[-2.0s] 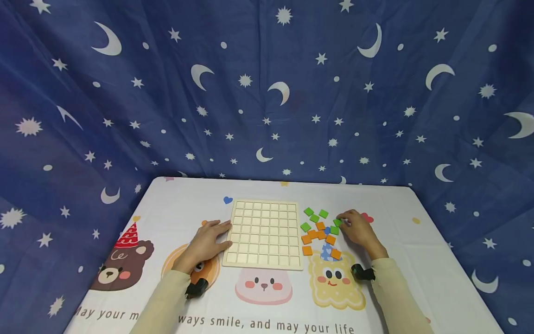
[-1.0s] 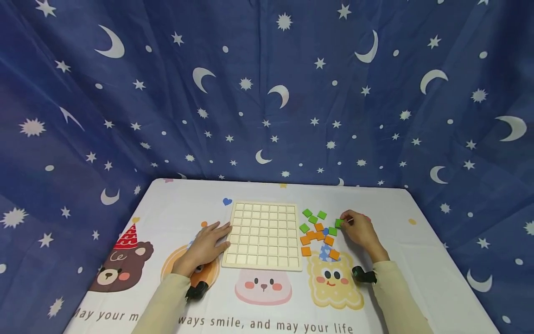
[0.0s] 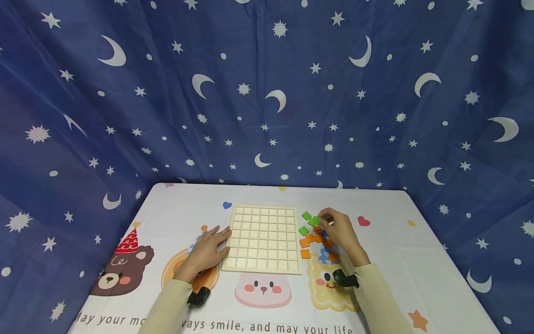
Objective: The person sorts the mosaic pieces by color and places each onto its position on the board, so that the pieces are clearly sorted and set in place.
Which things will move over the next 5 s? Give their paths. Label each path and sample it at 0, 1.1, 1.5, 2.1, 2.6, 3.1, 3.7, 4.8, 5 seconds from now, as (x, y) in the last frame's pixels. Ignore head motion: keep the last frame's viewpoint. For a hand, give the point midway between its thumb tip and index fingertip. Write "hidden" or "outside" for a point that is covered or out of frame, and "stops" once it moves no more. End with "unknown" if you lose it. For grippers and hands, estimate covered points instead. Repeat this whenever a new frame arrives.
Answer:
green square mosaic tile: (315, 220) (285, 221) (276, 222) (259, 224) (245, 225) (239, 224) stops
right hand: (318, 219) (287, 219) (277, 221) (261, 223) (247, 224) (241, 221) (238, 222) (239, 219) (240, 216)

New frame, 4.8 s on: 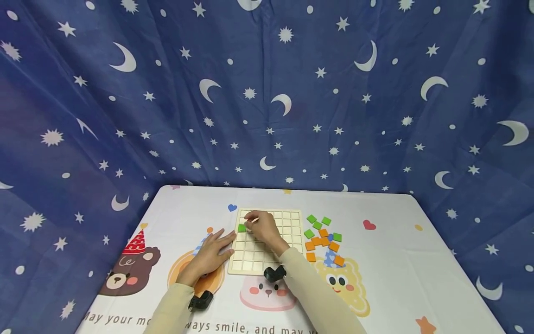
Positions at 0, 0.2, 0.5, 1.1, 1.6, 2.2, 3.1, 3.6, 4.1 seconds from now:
right hand: (244, 221) (245, 218) (247, 216) (264, 215) (286, 211) (310, 210) (329, 216) (327, 218) (326, 220)

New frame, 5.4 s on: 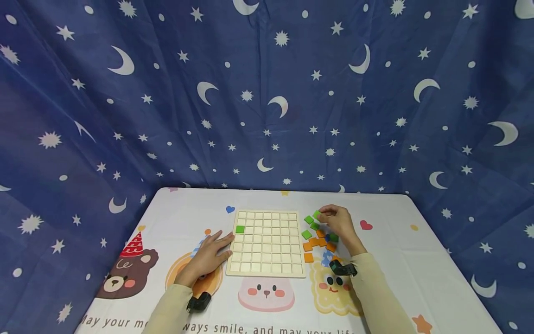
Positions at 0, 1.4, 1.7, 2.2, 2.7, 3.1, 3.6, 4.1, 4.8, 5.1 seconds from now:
green square mosaic tile: (317, 214) (282, 219) (275, 220) (265, 223) (259, 226) (253, 226) (250, 228) stops
right hand: (318, 214) (282, 219) (275, 220) (266, 222) (259, 223) (254, 224) (251, 225) (250, 226) (252, 224) (255, 218)

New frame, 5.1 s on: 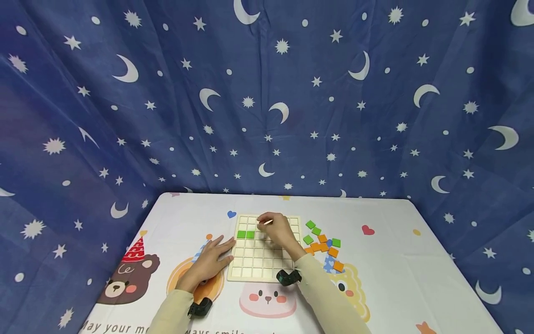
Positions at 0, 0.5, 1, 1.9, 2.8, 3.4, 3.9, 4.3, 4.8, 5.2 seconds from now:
right hand: (257, 223) (264, 216) (276, 213) (302, 215) (322, 222) (333, 232) (337, 239) stops

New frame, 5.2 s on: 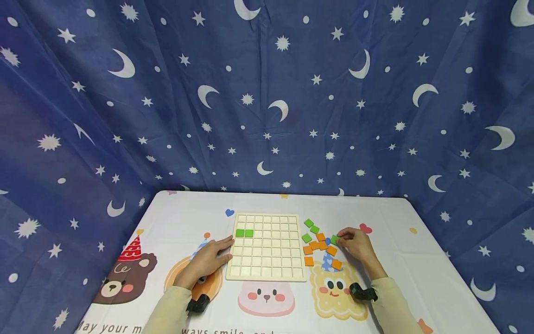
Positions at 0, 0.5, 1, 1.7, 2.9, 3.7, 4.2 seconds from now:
green square mosaic tile: (335, 239) (330, 232) (319, 230) (300, 228) (272, 228) (260, 231) (258, 231)
right hand: (337, 239) (332, 232) (321, 229) (301, 228) (273, 228) (262, 228) (260, 229)

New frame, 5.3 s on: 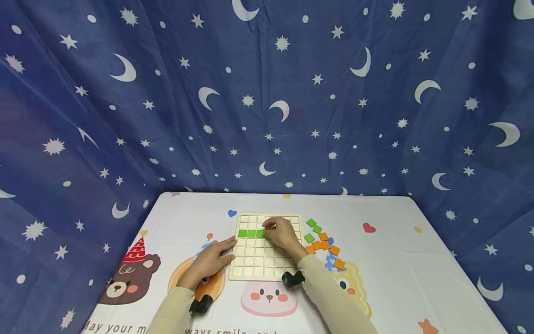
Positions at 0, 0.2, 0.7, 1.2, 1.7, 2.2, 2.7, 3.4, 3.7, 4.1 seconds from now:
right hand: (262, 229) (264, 227) (270, 224) (284, 221) (299, 219) (311, 220) (318, 223) (319, 228) stops

